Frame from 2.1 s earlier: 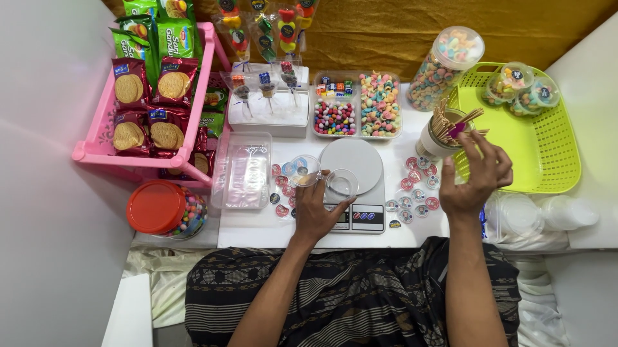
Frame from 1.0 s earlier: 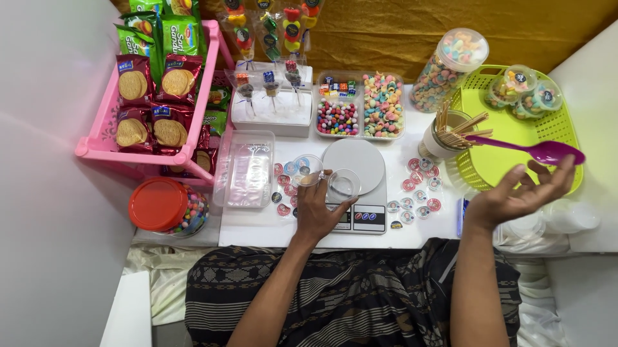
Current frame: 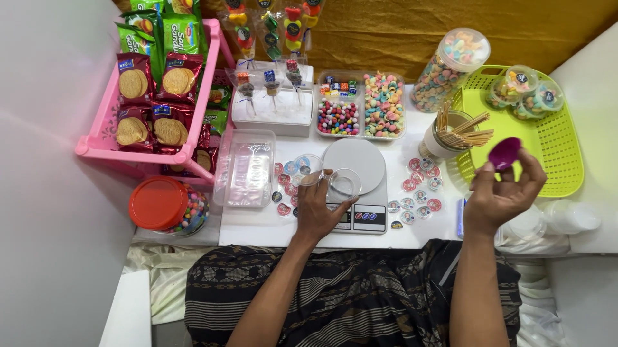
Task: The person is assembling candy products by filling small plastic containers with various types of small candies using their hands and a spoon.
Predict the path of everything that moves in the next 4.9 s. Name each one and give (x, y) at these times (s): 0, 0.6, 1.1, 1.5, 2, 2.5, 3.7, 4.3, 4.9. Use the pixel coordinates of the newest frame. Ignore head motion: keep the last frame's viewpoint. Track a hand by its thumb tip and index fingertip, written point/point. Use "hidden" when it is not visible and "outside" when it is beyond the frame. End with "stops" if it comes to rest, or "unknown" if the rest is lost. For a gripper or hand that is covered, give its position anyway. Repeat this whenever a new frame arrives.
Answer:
purple plastic spoon: (504, 159) (402, 173) (407, 172) (405, 166) (402, 163) (400, 154) (410, 163) stops
right hand: (486, 165)/(520, 151) (399, 176)/(397, 156) (401, 176)/(396, 161) (406, 169)/(394, 176) (408, 168)/(402, 167) (408, 169)/(408, 153) (402, 170)/(406, 160) (413, 165)/(409, 162) (404, 165)/(409, 163)

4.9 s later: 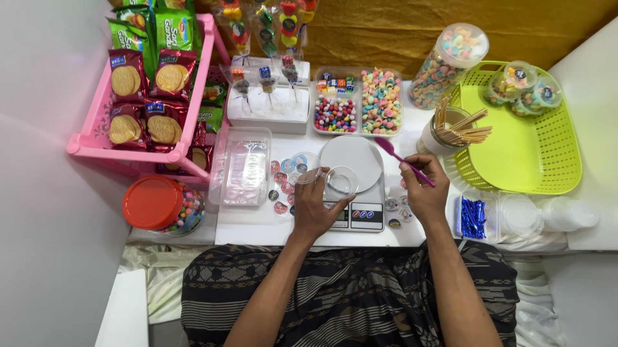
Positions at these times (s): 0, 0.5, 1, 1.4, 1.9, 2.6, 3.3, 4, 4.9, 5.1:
purple plastic spoon: (404, 161) (405, 162) (399, 165) (397, 164) (396, 164) (393, 165) stops
right hand: (402, 165)/(407, 162) (417, 160)/(413, 160) (420, 160)/(410, 160) (416, 160)/(409, 160) (413, 160)/(406, 160) (409, 163)/(403, 159) stops

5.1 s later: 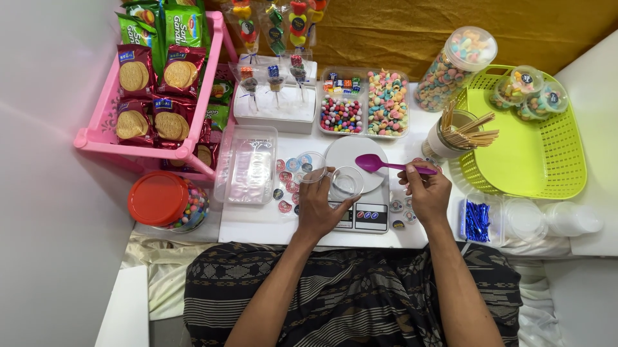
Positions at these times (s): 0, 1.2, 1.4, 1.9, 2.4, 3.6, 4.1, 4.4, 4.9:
purple plastic spoon: (393, 166) (393, 166) (392, 166) (390, 159) (384, 155) (378, 160) (383, 151) (379, 129) (376, 127)
right hand: (411, 166)/(405, 170) (410, 166)/(404, 171) (410, 166)/(404, 171) (406, 165)/(401, 163) (395, 165)/(392, 157) (392, 169)/(387, 163) (397, 157)/(392, 152) (394, 137)/(390, 131) (389, 136)/(385, 131)

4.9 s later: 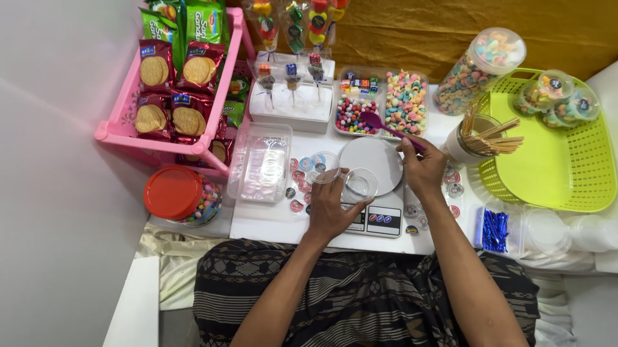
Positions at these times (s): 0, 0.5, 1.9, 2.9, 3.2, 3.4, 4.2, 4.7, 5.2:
purple plastic spoon: (391, 130) (398, 128) (388, 152) (375, 158) (388, 154) (401, 151) (405, 165) (407, 182) (410, 190)
digital kitchen scale: (371, 187) (371, 187) (371, 187) (358, 187) stops
right hand: (404, 140)/(401, 135) (411, 138)/(407, 133) (404, 159)/(396, 154) (392, 165)/(386, 160) (409, 159)/(400, 158) (422, 155)/(410, 158) (429, 154)/(419, 161) (414, 155)/(419, 159) (397, 165)/(397, 161)

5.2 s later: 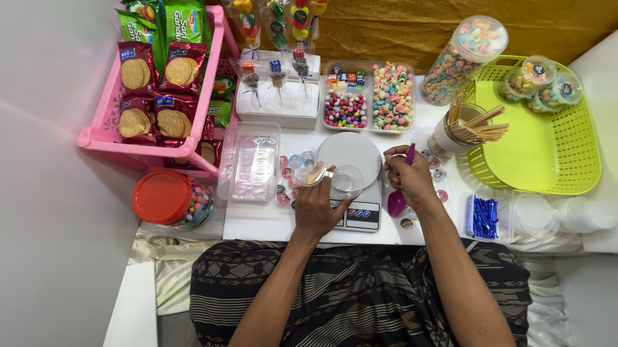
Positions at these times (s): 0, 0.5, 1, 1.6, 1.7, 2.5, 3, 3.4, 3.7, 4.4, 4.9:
purple plastic spoon: (402, 181) (399, 183) (399, 181) (375, 159) (371, 156) (359, 144) (361, 143) (362, 146) (365, 151) (369, 152) (374, 162)
small clear plastic cup with hinged lid: (345, 180) (345, 179) (343, 179) (343, 178) (343, 179) (343, 180) (344, 180) (343, 180) (345, 180) (345, 177) (342, 160)
digital kitchen scale: (350, 182) (350, 182) (349, 181) (352, 181) (352, 181) (352, 181) (352, 181) (352, 181) (352, 181) (352, 181) (358, 171)
left hand: (353, 194)/(334, 171) (351, 194)/(333, 172) (353, 192)/(333, 173) (355, 192)/(334, 170) (355, 192)/(334, 171) (356, 193)/(334, 173) (356, 194)/(334, 172) (355, 193)/(334, 173) (355, 193)/(335, 172) (355, 188)/(334, 170) (356, 173)/(331, 154)
right hand: (388, 157)/(388, 153) (382, 157)/(379, 154) (396, 146)/(381, 139) (383, 125)/(375, 122) (380, 123)/(374, 120) (374, 123)/(373, 116) (378, 125)/(381, 119) (378, 125)/(386, 127) (379, 122)/(391, 131) (388, 120)/(398, 132) (392, 128)/(400, 141)

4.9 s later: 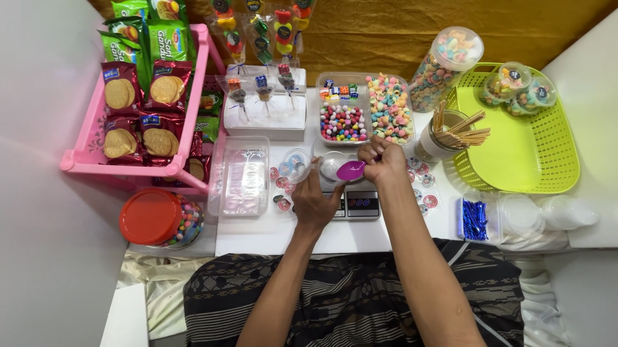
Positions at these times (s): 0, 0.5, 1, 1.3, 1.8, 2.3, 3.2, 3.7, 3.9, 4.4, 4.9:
purple plastic spoon: (362, 167) (361, 186) (357, 200) (353, 207) (354, 212) (359, 219) (387, 222) (386, 227) (386, 230) (374, 256) (371, 266)
small clear plastic cup with hinged lid: (331, 167) (322, 173) (317, 176) (315, 176) (316, 176) (315, 178) (345, 226) (355, 219) (361, 217) hidden hidden
clear divided tray of candies: (365, 109) (365, 109) (365, 109) (365, 109) (365, 109) (365, 109) (365, 109) (365, 109) (365, 109) (365, 109) (366, 179)
digital kitchen scale: (347, 176) (353, 191) (353, 191) (353, 191) (353, 191) (353, 191) (353, 191) (359, 200) (358, 199) (355, 152) (353, 121)
left hand: (345, 179)/(320, 161) (344, 178)/(312, 159) (337, 180)/(306, 161) (337, 181)/(307, 161) (336, 183)/(309, 163) (337, 184)/(310, 166) (363, 245)/(343, 213) (368, 234)/(345, 205) (367, 234)/(350, 202) (362, 230)/(348, 199) (354, 213)/(340, 188)
right hand: (377, 134)/(386, 145) (377, 150)/(384, 159) (373, 164)/(380, 173) (369, 167)/(376, 179) (365, 173)/(375, 183) (368, 176)/(375, 187) (399, 175)/(409, 188) (400, 180)/(409, 193) (399, 182)/(410, 195) (384, 204)/(394, 216) (377, 213)/(389, 224)

